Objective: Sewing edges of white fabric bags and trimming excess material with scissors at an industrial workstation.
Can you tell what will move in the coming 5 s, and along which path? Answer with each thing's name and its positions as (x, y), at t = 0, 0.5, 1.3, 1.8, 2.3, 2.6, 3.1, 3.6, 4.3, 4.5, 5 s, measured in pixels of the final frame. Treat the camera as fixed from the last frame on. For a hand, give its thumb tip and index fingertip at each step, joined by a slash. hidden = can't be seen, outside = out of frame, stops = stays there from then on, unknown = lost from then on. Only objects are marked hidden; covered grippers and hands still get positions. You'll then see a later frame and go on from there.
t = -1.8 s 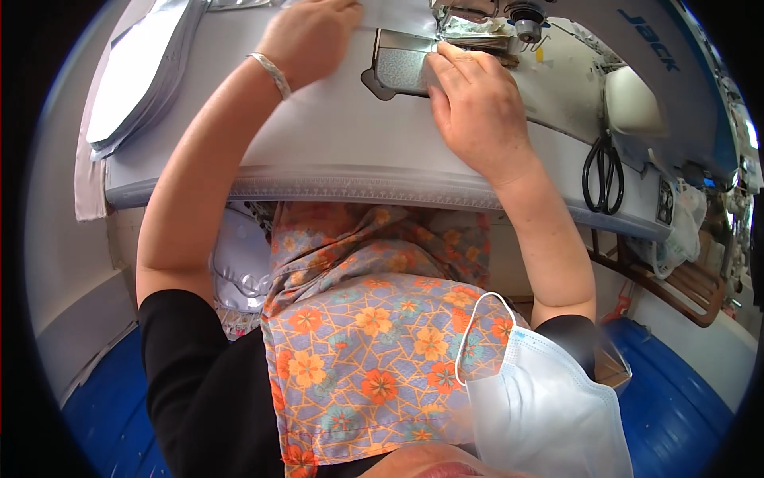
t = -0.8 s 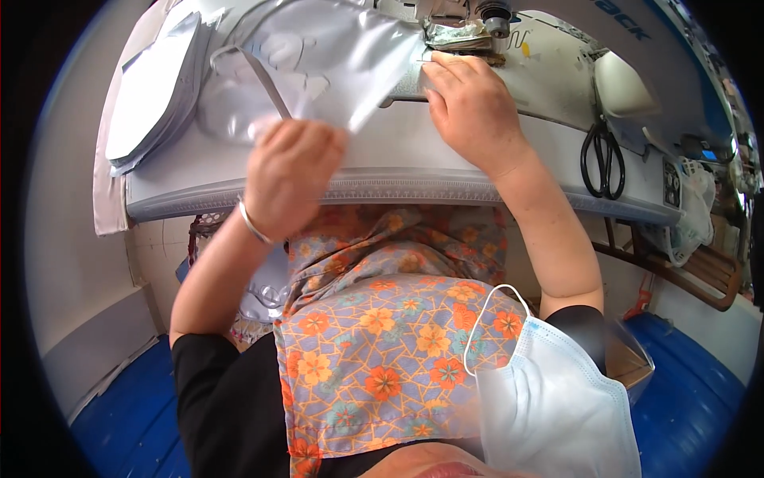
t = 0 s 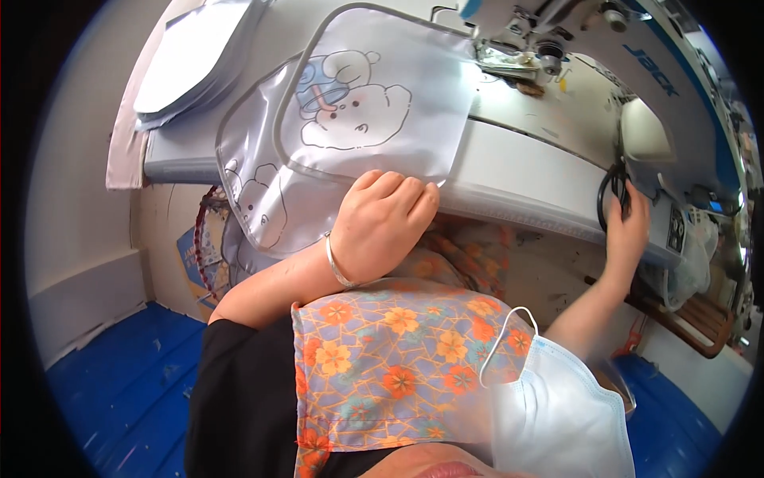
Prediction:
black scissors: (618, 177) (437, 216) (506, 195) (606, 174) (609, 157) stops
white bear-print fabric panel: (260, 185) (230, 190) (226, 235) (262, 253) stops
white bear-print fabric panel: (372, 98) (349, 70) (384, 108) (384, 108) (396, 113) (397, 99) (403, 53) (387, 32) (392, 9) stops
white bear-print fabric panel: hidden hidden hidden hidden hidden hidden hidden hidden (191, 69) (199, 61) (213, 51)
left hand: (417, 211)/(426, 194) (335, 160)/(329, 159) (181, 201)/(185, 202) (322, 217)/(325, 207) (453, 214)/(465, 182) (450, 202)/(461, 170) (457, 142)/(458, 118) (457, 79)/(459, 63) (194, 66)/(188, 70) (202, 65)/(198, 67) (226, 53)/(227, 49)
right hand: (615, 193)/(626, 172) (455, 257)/(436, 202) (514, 207)/(503, 168) (605, 193)/(612, 169) (507, 103)/(492, 86) (496, 106)/(476, 90) (494, 109)/(474, 89) (485, 94)/(475, 75) (498, 100)/(486, 82) (498, 100)/(485, 83) (494, 103)/(483, 88)

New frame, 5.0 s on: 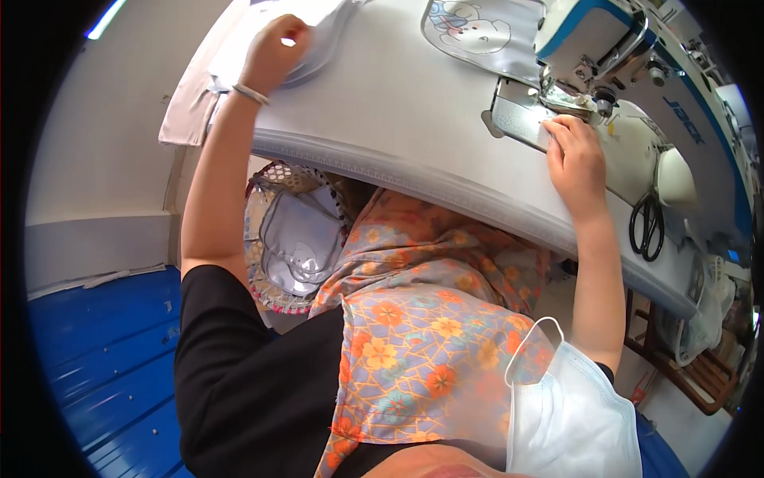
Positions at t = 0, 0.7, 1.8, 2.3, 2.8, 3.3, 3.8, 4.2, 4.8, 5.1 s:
white bear-print fabric panel: (292, 33) (424, 145) (454, 80) (447, 70) (441, 92) (453, 84) (461, 70) (457, 91) (469, 70) (440, 51)
left hand: (306, 39)/(306, 35) (503, 120)/(524, 103) (388, 115)/(418, 101) (395, 91)/(414, 77) (451, 184)/(465, 170) (467, 143)/(492, 127) (422, 99)/(440, 82) (458, 163)/(469, 145) (506, 141)/(511, 130) (497, 104)/(501, 96)
right hand: (554, 139)/(547, 122) (531, 152)/(526, 136) (545, 142)/(534, 126) (526, 139)/(528, 111) (532, 138)/(531, 110) (537, 138)/(534, 113) (531, 139)/(531, 110) (534, 138)/(532, 109) stops

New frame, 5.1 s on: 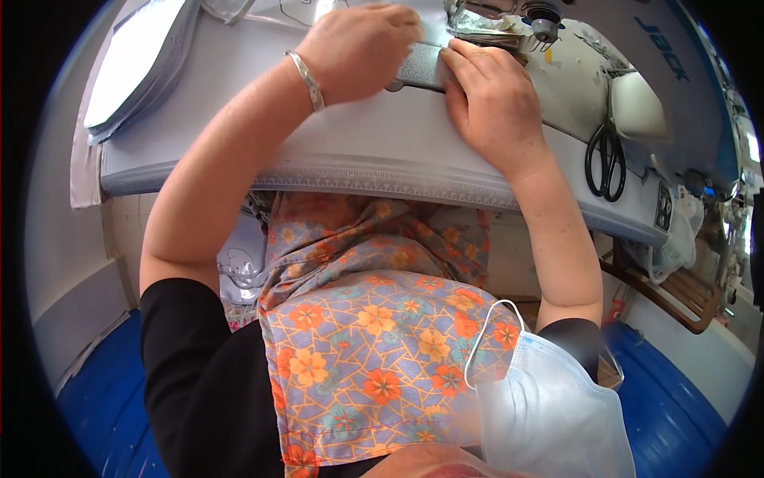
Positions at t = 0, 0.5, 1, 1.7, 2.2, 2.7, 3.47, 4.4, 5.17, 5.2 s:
black scissors: (605, 143) (605, 143) (605, 143) (609, 145) (411, 227) (395, 201) (600, 148) stops
white bear-print fabric panel: (229, 8) (229, 8) (214, 103) (233, 195) (176, 198) (193, 152) (203, 248) stops
white bear-print fabric panel: (328, 10) (349, 12) (333, 67) (346, 97) (323, 75) (335, 85) (350, 80) (366, 19) outside outside
left hand: (399, 51)/(402, 41) (276, 40)/(293, 22) (331, 178)/(337, 170) (406, 233)/(396, 233) (306, 175)/(292, 180) (277, 188)/(273, 189) (390, 189)/(399, 152) (419, 100)/(434, 86) (213, 22)/(209, 9) (194, 35)/(188, 26)
right hand: (451, 76)/(445, 51) (452, 84)/(445, 51) (456, 79)/(447, 53) (607, 170)/(617, 147) (438, 272)/(400, 201) (408, 231)/(394, 183) (529, 89)/(517, 71) (463, 79)/(451, 61) (481, 75)/(468, 55) (478, 75)/(466, 55)

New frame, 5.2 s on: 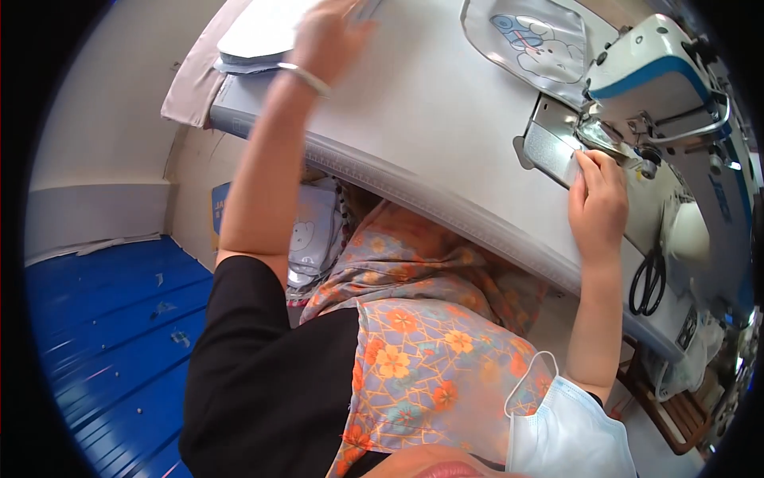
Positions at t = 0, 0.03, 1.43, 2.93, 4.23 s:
white bear-print fabric panel: hidden hidden (460, 150) (479, 99) (494, 95)
left hand: (371, 21)/(370, 6) (348, 24)/(344, 12) (539, 138)/(563, 124) (451, 161)/(468, 147) (470, 151)/(487, 137)
right hand: (583, 171)/(579, 151) (581, 171)/(577, 150) (552, 177)/(553, 157) (551, 170)/(555, 137) (551, 170)/(559, 138)

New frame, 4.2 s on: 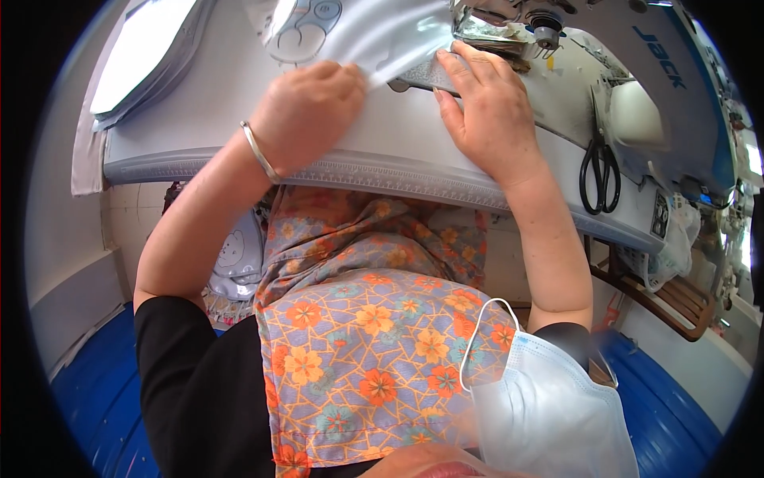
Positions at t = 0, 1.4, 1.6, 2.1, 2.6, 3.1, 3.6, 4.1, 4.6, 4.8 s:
black scissors: (598, 153) (598, 153) (598, 153) (598, 153) (597, 155) (404, 207) (387, 201) (590, 185) (605, 160) (605, 160)
white bear-print fabric panel: hidden outside outside (279, 113) (274, 123) (194, 154) (292, 229) (182, 262) (231, 252) (231, 252)
white bear-print fabric panel: (352, 33) (359, 10) (352, 14) (387, 91) (386, 83) (349, 67) (355, 69) (370, 90) (355, 82) (356, 87)
left hand: (344, 100)/(359, 79) (283, 30)/(295, 17) (280, 62)/(297, 43) (394, 227)/(397, 217) (390, 226)/(391, 221) (295, 134)/(299, 135) (295, 140)/(299, 146) (138, 224)/(139, 229) (390, 193)/(392, 163) (417, 188)/(431, 168)
right hand: (444, 90)/(442, 53) (449, 89)/(447, 57) (447, 89)/(445, 57) (461, 90)/(445, 67) (600, 171)/(611, 148) (430, 252)/(396, 182) (391, 226)/(381, 179) (589, 185)/(596, 159) (554, 119)/(555, 98) (486, 74)/(474, 57)

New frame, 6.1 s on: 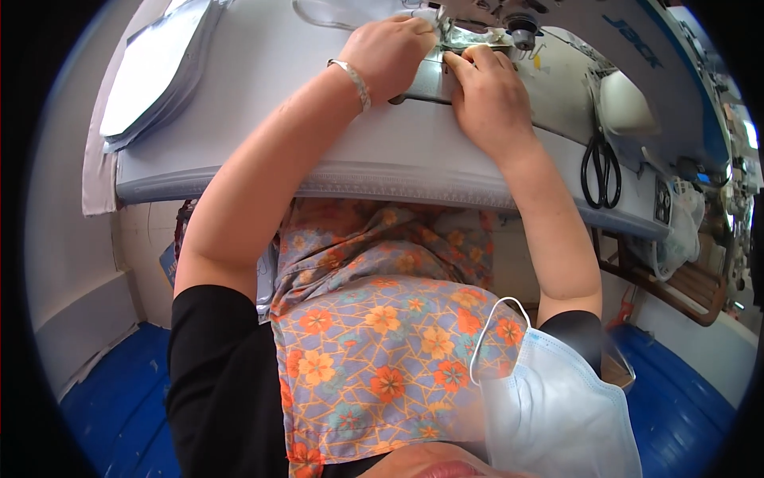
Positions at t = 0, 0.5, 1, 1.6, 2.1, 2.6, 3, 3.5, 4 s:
white bear-print fabric panel: (352, 14) outside outside outside outside outside outside hidden hidden
white fabric panel with blue dot: hidden (169, 67) (171, 59) (303, 115) (340, 128) (343, 118) (352, 83) (351, 53) (340, 52)
left hand: (412, 53)/(424, 49) (171, 71)/(164, 69) (176, 69)/(171, 71) (379, 141)/(372, 137) (417, 81)/(439, 56) (417, 70)/(439, 49) (339, 158)/(370, 121) (298, 89)/(321, 68) (324, 114)/(338, 96)
right hand: (466, 80)/(448, 57) (478, 87)/(464, 70) (478, 87)/(466, 68) (454, 105)/(440, 80) (453, 112)/(445, 91) (457, 94)/(445, 78) (469, 100)/(451, 81) (460, 94)/(447, 73) (450, 94)/(442, 65)

